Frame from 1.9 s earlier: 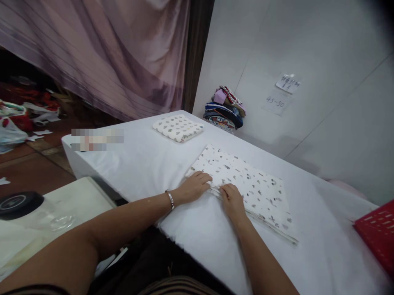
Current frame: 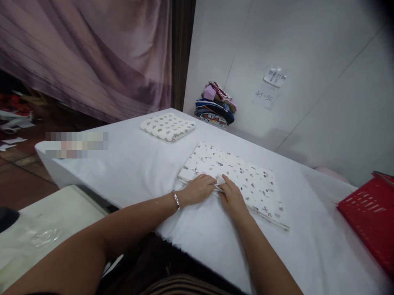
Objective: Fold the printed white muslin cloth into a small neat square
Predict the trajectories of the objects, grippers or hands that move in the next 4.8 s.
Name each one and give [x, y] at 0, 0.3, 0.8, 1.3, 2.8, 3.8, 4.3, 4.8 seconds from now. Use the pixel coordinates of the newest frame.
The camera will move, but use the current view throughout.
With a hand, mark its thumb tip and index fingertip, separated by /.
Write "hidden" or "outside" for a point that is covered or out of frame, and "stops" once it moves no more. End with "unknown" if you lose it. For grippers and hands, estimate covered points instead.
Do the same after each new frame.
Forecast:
left hand: [213, 188]/[214, 191] [212, 188]/[213, 189] [210, 189]/[214, 190] [198, 184]/[198, 184] [202, 186]/[202, 186] [195, 185]/[197, 186] [188, 177]/[191, 177] [187, 177]/[189, 178]
right hand: [223, 193]/[218, 189] [222, 192]/[217, 191] [220, 193]/[216, 188] [217, 191]/[213, 190] [212, 191]/[209, 189] stops

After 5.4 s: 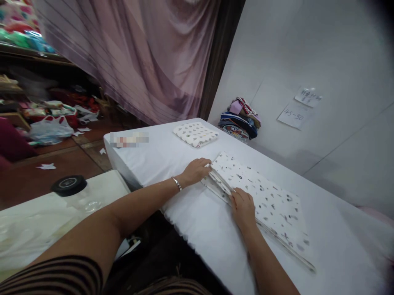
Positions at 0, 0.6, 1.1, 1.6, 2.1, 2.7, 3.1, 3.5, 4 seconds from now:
white muslin cloth with small mixed prints: [259, 198] [259, 200] [258, 200] [256, 199] [255, 199] [255, 197] [254, 197] [252, 192] [249, 189]
left hand: [207, 172]/[208, 173] [199, 181]/[203, 181] [198, 179]/[204, 179] [195, 184]/[199, 185] [195, 184]/[201, 184] [195, 183]/[197, 182] [195, 182]/[202, 179] stops
right hand: [232, 197]/[229, 195] [229, 200]/[226, 199] [229, 200]/[226, 200] [225, 202]/[221, 199] [205, 181]/[201, 182] [205, 183]/[200, 183] [204, 185]/[200, 183] [205, 188]/[202, 185] [243, 218]/[234, 205]

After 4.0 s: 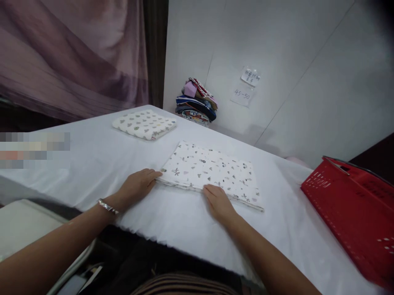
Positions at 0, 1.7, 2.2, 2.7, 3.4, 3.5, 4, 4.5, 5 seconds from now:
white muslin cloth with small mixed prints: [212, 170] [208, 170] [208, 169] [215, 172] [218, 179] stops
right hand: [211, 198]/[202, 189] [259, 200]/[263, 205] [261, 201]/[266, 205] [264, 201]/[268, 205] [261, 205]/[263, 202] [249, 202]/[248, 198] [189, 193]/[186, 191] [190, 189]/[186, 190] [188, 194]/[185, 192]

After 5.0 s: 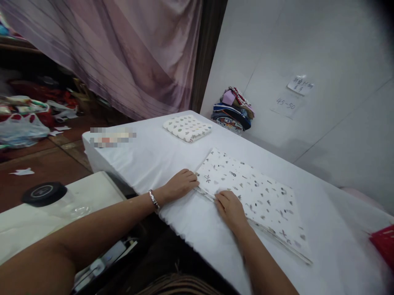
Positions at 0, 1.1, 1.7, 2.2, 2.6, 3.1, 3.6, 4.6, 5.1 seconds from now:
left hand: [196, 184]/[199, 187] [214, 195]/[211, 198] [211, 195]/[212, 196] [210, 196]/[209, 199] [212, 195]/[210, 197] [205, 192]/[210, 193] [202, 186]/[204, 187] [198, 183]/[201, 185] [195, 184]/[198, 187]

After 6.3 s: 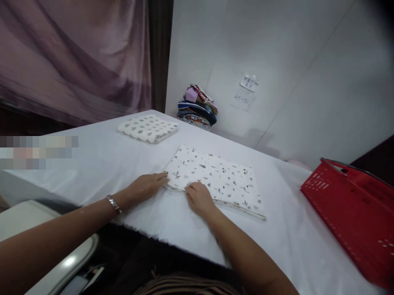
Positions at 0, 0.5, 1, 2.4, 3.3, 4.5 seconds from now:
white muslin cloth with small mixed prints: [215, 178] [217, 179] [213, 179] [213, 175] [206, 176] [205, 177]
left hand: [158, 184]/[168, 180] [154, 187]/[165, 184] stops
right hand: [188, 194]/[184, 191] [210, 203]/[205, 194] [236, 200]/[232, 192] [173, 154]/[178, 149] [201, 161]/[205, 156] [245, 179]/[249, 174]

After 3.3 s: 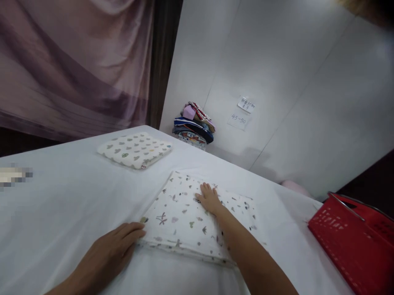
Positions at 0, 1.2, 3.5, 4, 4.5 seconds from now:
right hand: [197, 194]/[202, 185] [249, 217]/[253, 208] [282, 278]/[286, 289] [278, 278]/[284, 289] [279, 276]/[281, 280]

